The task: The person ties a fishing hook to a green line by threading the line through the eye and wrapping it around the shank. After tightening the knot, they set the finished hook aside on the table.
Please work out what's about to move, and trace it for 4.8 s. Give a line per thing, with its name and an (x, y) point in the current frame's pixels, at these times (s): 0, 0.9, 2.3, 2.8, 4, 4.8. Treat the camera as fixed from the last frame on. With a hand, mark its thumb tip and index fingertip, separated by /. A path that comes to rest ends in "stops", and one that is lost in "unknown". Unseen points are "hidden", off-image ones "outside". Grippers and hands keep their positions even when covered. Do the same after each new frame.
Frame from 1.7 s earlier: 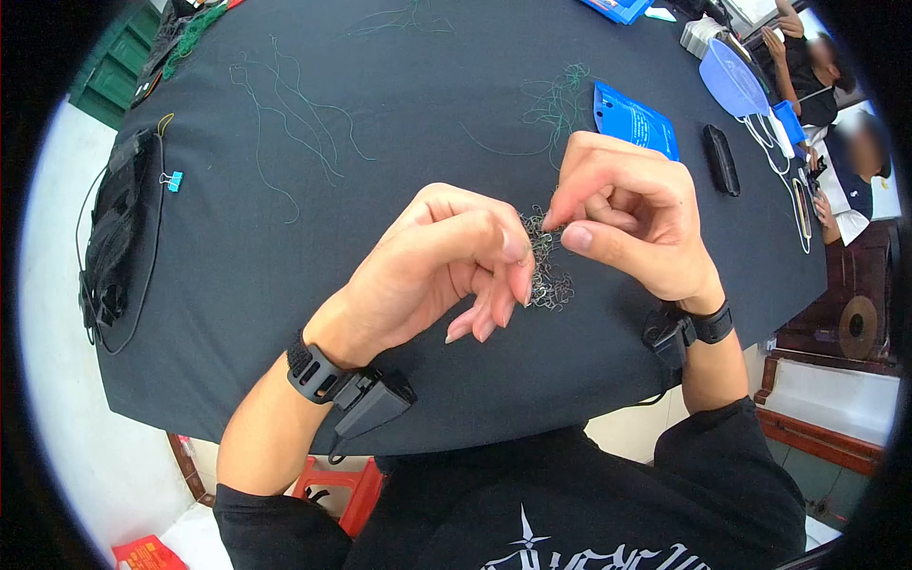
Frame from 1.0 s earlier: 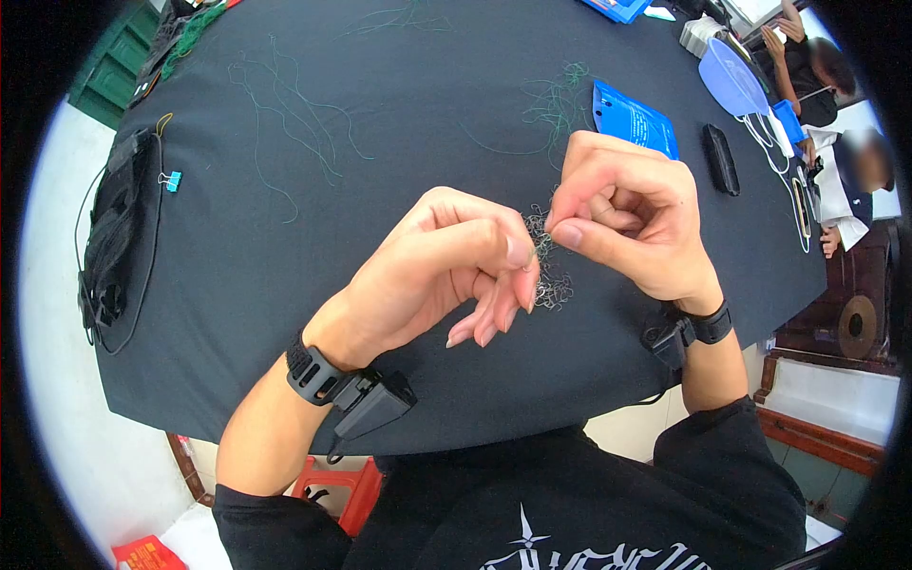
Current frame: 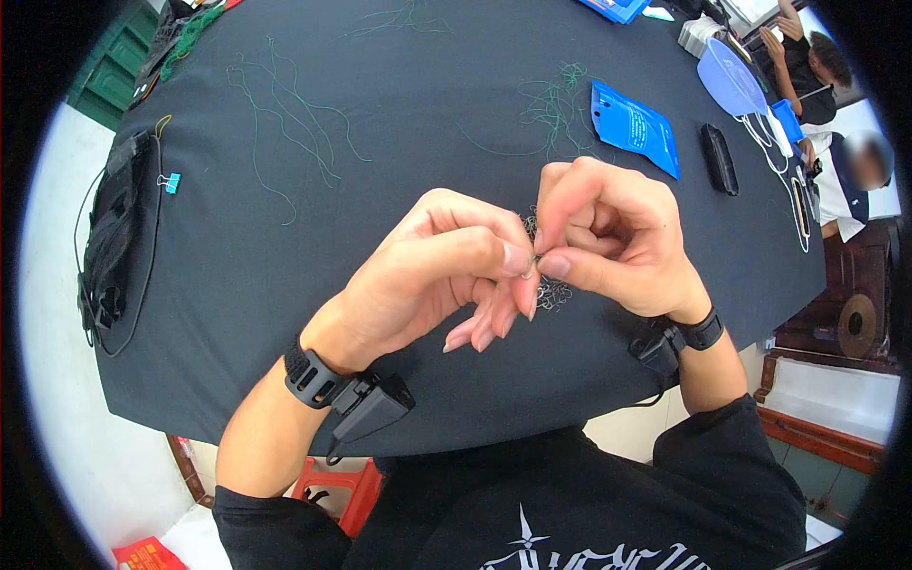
small metal fishing hook: (534, 261) (528, 257) (524, 243) (542, 267) (540, 255) (528, 239)
green fishing line: (537, 258) (534, 254) (528, 233) (555, 248) (541, 248) (533, 261)
left hand: (511, 244)/(526, 288) (506, 239)/(530, 285) (494, 221)/(515, 280) (520, 256)/(522, 308) (530, 261)/(526, 296) (510, 236)/(514, 270)
right hand: (545, 263)/(543, 236) (541, 251)/(533, 230) (557, 225)/(536, 208) (586, 227)/(565, 211) (553, 248)/(559, 225) (554, 267)/(550, 250)

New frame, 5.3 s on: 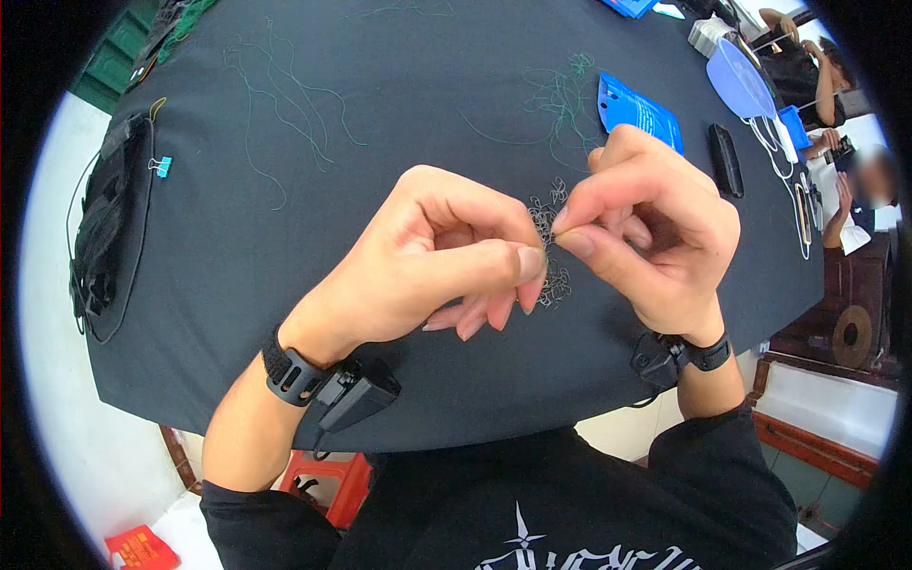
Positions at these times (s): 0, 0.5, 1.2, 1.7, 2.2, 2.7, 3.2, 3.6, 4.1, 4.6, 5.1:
small metal fishing hook: (546, 254) (532, 228) (534, 230) (541, 244) (524, 213) (504, 180) (505, 177) (506, 175) (506, 171) (504, 169) (552, 245)
green fishing line: (550, 241) (552, 224) (544, 228) (548, 227) (532, 218) (517, 191) (521, 185) (525, 188) (523, 196) (518, 195) (549, 221)
left hand: (533, 254)/(524, 293) (509, 219)/(507, 279) (513, 217)/(515, 280) (522, 232)/(517, 289) (495, 197)/(502, 267) (477, 158)/(492, 227) (483, 159)/(497, 224) (484, 167)/(497, 223) (491, 169)/(501, 217) (490, 166)/(502, 207) (544, 246)/(542, 274)
right hand: (564, 240)/(572, 212) (571, 227)/(582, 208) (561, 226)/(565, 206) (578, 209)/(563, 185) (546, 225)/(545, 209) (557, 232)/(538, 186) (558, 237)/(534, 153) (564, 222)/(570, 149) (551, 223)/(555, 193) (555, 225)/(555, 208) (572, 206)/(572, 191)

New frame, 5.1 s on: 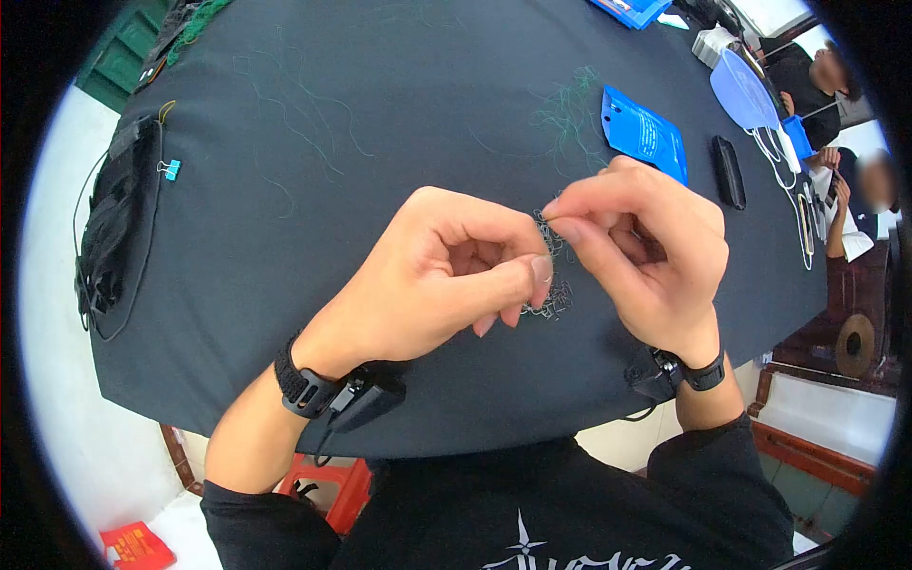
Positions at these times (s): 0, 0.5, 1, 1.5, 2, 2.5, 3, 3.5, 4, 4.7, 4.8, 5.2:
small metal fishing hook: (550, 259) (560, 261) (537, 206) (532, 195) (558, 250) (563, 236) (532, 183) (539, 198) (569, 245) (541, 199) (533, 189) (541, 206)
green fishing line: (547, 237) (553, 243) (543, 221) (537, 225) (555, 241) (556, 223) (532, 229) (532, 241) (577, 244) (548, 224) (539, 217) (548, 239)
left hand: (542, 261)/(540, 288) (547, 265)/(539, 299) (521, 202)/(524, 254) (528, 187)/(508, 245) (553, 261)/(536, 286) (558, 242)/(528, 289) (528, 190)/(498, 241) (526, 218)/(502, 251) (551, 262)/(522, 296) (530, 211)/(516, 258) (522, 203)/(513, 249) (533, 224)/(517, 261)
right hand: (570, 222)/(570, 207) (560, 225)/(563, 215) (566, 247)/(564, 234) (569, 264)/(563, 247) (572, 238)/(571, 217) (560, 225)/(558, 212) (561, 270)/(551, 258) (556, 271)/(548, 253) (596, 201)/(595, 178) (560, 250)/(551, 232) (556, 254)/(548, 240) (569, 256)/(563, 235)

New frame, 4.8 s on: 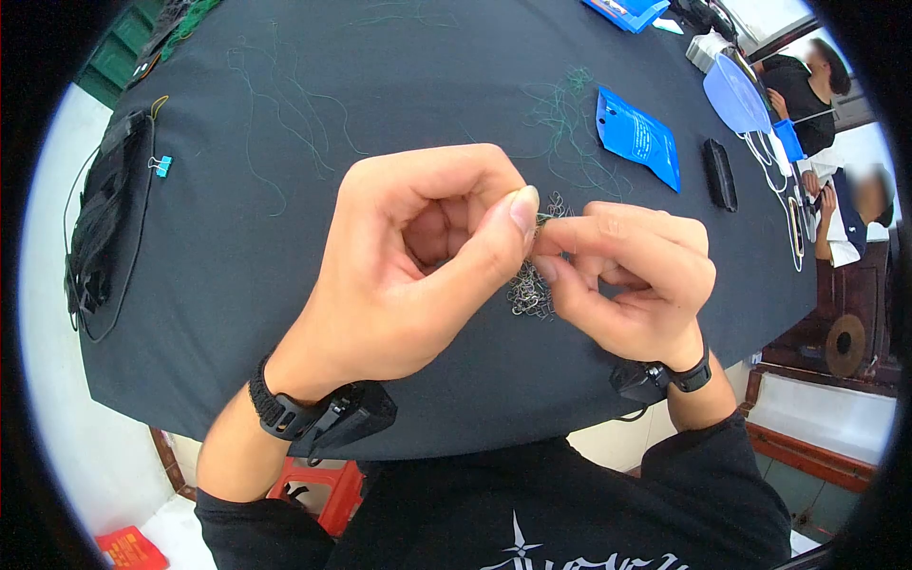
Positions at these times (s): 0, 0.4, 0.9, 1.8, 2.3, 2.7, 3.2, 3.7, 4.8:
small metal fishing hook: (536, 191) (541, 208) (569, 238) (551, 224) (562, 239) (552, 217) (547, 215) (562, 239) (536, 205)
green fishing line: (540, 219) (548, 241) (572, 261) (554, 252) (570, 259) (558, 246) (547, 254) (567, 261) (543, 244)
left hand: (525, 205)/(514, 252) (533, 226)/(517, 263) (560, 256)/(542, 293) (545, 243)/(528, 276) (556, 254)/(534, 296) (549, 222)/(522, 276) (545, 233)/(531, 269) (556, 255)/(540, 294) (537, 218)/(522, 261)
right hand: (554, 256)/(548, 242) (568, 259)/(565, 238) (580, 213)/(577, 191) (574, 254)/(575, 233) (587, 211)/(586, 181) (561, 238)/(560, 217) (560, 266)/(564, 245) (571, 216)/(570, 197) (568, 259)/(563, 239)

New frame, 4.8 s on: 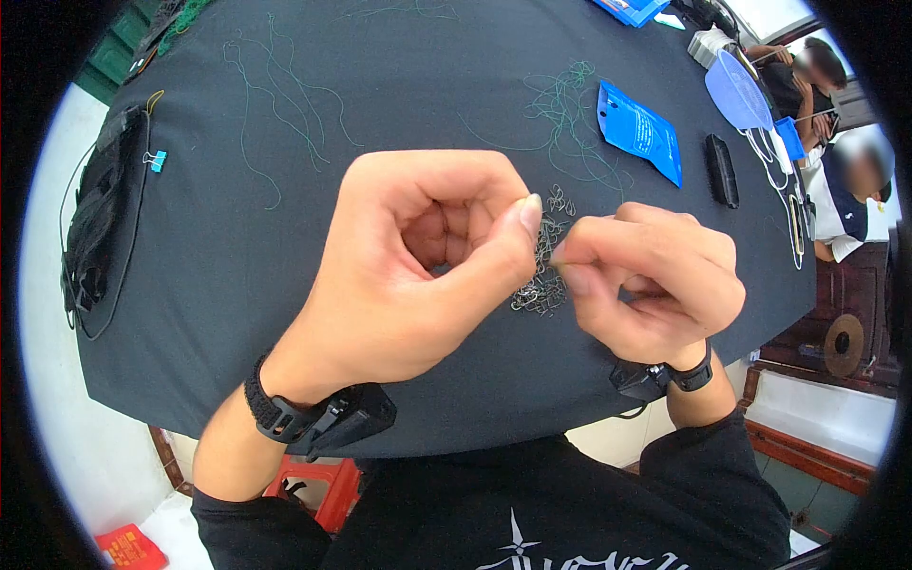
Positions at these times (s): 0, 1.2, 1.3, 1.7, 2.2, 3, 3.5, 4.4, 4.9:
small metal fishing hook: (537, 197) (555, 220) (554, 218) (543, 204) (525, 178) (516, 174) (512, 162) (551, 193) (558, 204)
green fishing line: (544, 238) (563, 244) (562, 244) (553, 230) (536, 212) (514, 232) (509, 217) (554, 199) (561, 210)
left hand: (538, 211)/(523, 255) (561, 232)/(533, 282) (562, 228)/(533, 280) (545, 209)/(529, 261) (520, 174)/(519, 233) (516, 176)/(530, 218) (499, 150)/(529, 195) (541, 190)/(557, 234) (547, 196)/(564, 250)
right hand: (570, 254)/(566, 233) (577, 205)/(579, 183) (575, 208)/(576, 187) (565, 231)/(561, 209) (555, 245)/(555, 228) (517, 297)/(517, 287) (505, 289)/(507, 279) (571, 190)/(564, 182) (572, 197)/(564, 189)

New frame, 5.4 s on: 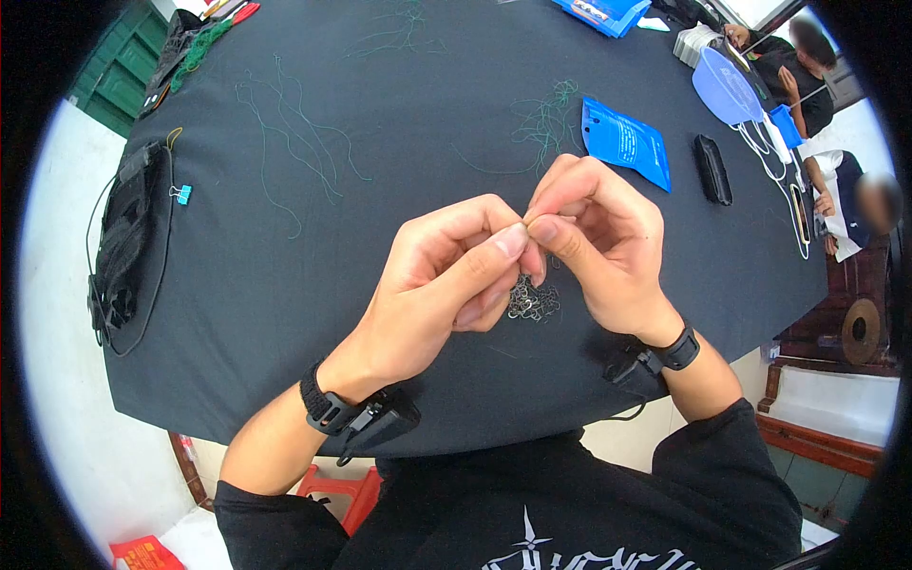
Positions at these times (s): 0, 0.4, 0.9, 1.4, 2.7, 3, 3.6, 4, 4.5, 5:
small metal fishing hook: (524, 225) (523, 233) (518, 240) (516, 235) (518, 257) (521, 267) (535, 286) (538, 268) (535, 267) (546, 255)
green fishing line: (527, 225) (526, 233) (521, 235) (516, 215) (567, 192) (588, 189) (606, 205) (557, 240) (539, 264) (546, 259)
left hand: (514, 229)/(533, 267) (513, 235)/(530, 269) (510, 239)/(508, 284) (501, 229)/(503, 274) (503, 254)/(498, 296) (504, 264)/(500, 306) (517, 284)/(508, 319) (523, 262)/(508, 308) (518, 253)/(524, 306) (529, 252)/(537, 260)
right hand: (539, 225)/(536, 216) (539, 230)/(534, 222) (532, 230)/(541, 217) (545, 208)/(519, 162) (647, 117)/(639, 117) (698, 107)/(687, 107) (734, 114)/(720, 111) (590, 234)/(571, 185) (542, 251)/(548, 251) (543, 249)/(551, 246)

